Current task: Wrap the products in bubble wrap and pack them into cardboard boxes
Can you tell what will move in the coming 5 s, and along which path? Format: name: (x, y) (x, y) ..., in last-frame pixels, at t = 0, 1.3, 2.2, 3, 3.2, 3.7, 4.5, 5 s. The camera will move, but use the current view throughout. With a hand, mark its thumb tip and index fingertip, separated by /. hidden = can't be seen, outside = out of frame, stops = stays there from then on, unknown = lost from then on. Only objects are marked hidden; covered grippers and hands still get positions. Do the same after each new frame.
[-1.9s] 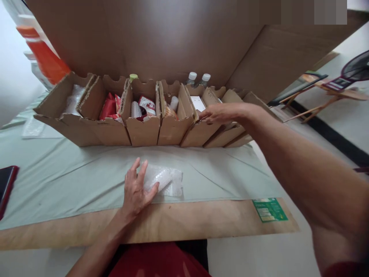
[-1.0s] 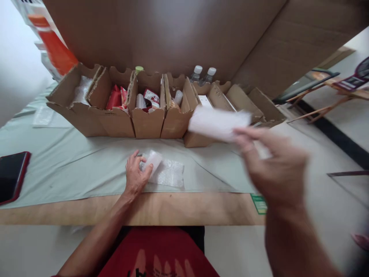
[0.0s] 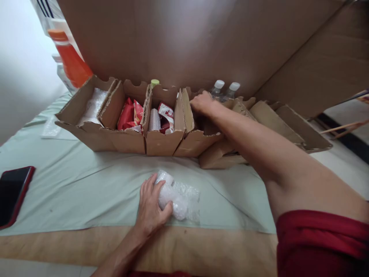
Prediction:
rolled bubble wrap piece: (155, 120) (153, 115) (174, 197) (177, 203) (178, 213) hidden hidden hidden
curled bubble wrap piece: hidden hidden hidden (168, 124) (178, 186) (174, 194) (176, 194) (191, 219)
rectangular bubble wrap sheet: (94, 107) (94, 107) (94, 107) (94, 107) (94, 107) (94, 107) (70, 83) (179, 195)
left hand: (166, 200)/(165, 183) (170, 209)/(178, 196) (185, 213)/(184, 204) (182, 211)/(183, 205) (179, 212)/(179, 206) (178, 210)/(180, 193) (179, 209)/(179, 190) (165, 212)/(158, 182)

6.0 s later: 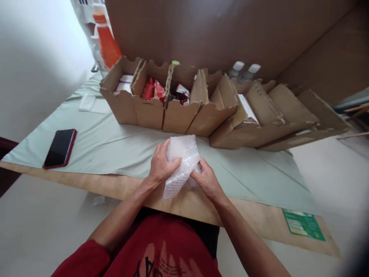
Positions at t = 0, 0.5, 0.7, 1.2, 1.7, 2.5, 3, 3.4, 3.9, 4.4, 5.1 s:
rectangular bubble wrap sheet: (181, 162) (94, 131) (97, 117) (95, 111) (95, 109) hidden hidden hidden hidden hidden hidden
cardboard box with red and pink snack packets: (317, 122) (317, 122) (317, 122) (317, 122) (317, 122) (317, 122) (317, 122) (314, 126) (320, 155) (287, 158) (264, 150)
cardboard box with white carton: (249, 117) (249, 117) (249, 117) (249, 117) (249, 117) (249, 117) (241, 114) (253, 109) stops
right hand: (186, 167)/(187, 157) (105, 129)/(113, 118) (104, 128)/(114, 119) (119, 144)/(115, 134) (118, 144)/(113, 140) (301, 162)/(292, 154) (236, 146)/(232, 140) (324, 136)/(320, 126) (315, 159)/(303, 159) (352, 127)/(336, 128) (312, 170)/(286, 162)

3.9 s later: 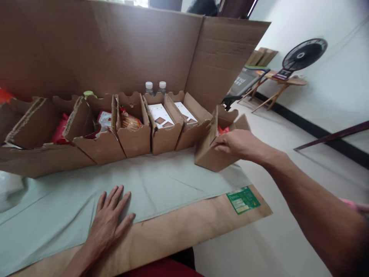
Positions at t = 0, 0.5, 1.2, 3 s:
cardboard box with red and pink snack packets: (222, 140) (186, 159) (183, 151) (155, 158)
left hand: (129, 212)/(129, 194) (130, 213)/(130, 195) (158, 175)/(150, 155) outside
right hand: (217, 146)/(213, 148) (202, 125)/(198, 127) (217, 156)/(205, 154) unknown

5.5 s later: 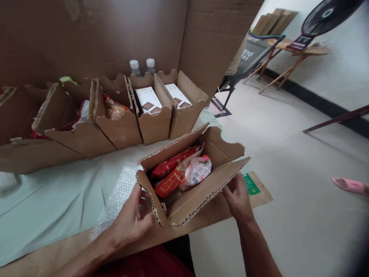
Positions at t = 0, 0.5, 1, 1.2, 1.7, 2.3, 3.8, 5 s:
rectangular bubble wrap sheet: (117, 200) (117, 200) (117, 200) (118, 201) (100, 215) (103, 208) (105, 214) (155, 185)
cardboard box with red and pink snack packets: (187, 177) (183, 140) (181, 136) stops
left hand: (155, 210)/(154, 192) (155, 165)/(149, 138) (140, 169)/(140, 153) (113, 197)/(115, 184) (107, 237)/(114, 219) (110, 239)/(116, 221) (111, 213)/(115, 200) (122, 197)/(131, 185)
right hand: (217, 182)/(222, 170) (200, 151)/(205, 142) (199, 160)/(206, 150) (185, 185)/(184, 176) (138, 190)/(130, 182) (138, 219)/(130, 220) (130, 214)/(127, 205) (179, 187)/(178, 177)

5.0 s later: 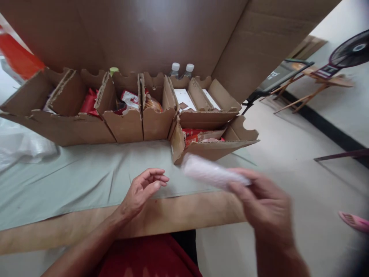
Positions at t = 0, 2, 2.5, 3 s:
rectangular bubble wrap sheet: (214, 173) (190, 150) hidden hidden
cardboard box with red and pink snack packets: (210, 140) (210, 140) (207, 146) (246, 125)
left hand: (161, 182)/(164, 174) (173, 174)/(167, 150) (186, 175)/(173, 149) unknown
right hand: (226, 180)/(225, 172) (246, 152)/(251, 140) (218, 163)/(217, 154) (275, 149)/(254, 135)

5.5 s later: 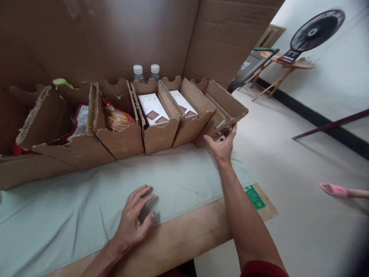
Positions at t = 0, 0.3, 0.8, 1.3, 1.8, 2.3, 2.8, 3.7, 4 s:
cardboard box with white carton: (190, 113) (190, 113) (201, 138) (253, 203) (206, 176) (198, 159) (148, 170) stops
left hand: (150, 209)/(155, 196) (150, 209)/(155, 198) (150, 209)/(154, 199) (181, 208)/(174, 172) (167, 204)/(157, 174) (164, 207)/(162, 178) (32, 232)/(37, 216) outside outside
right hand: (203, 137)/(233, 120) (214, 137)/(219, 123) (215, 160)/(209, 155) (276, 245)/(283, 214) (218, 181)/(221, 172) (216, 164)/(219, 154) unknown

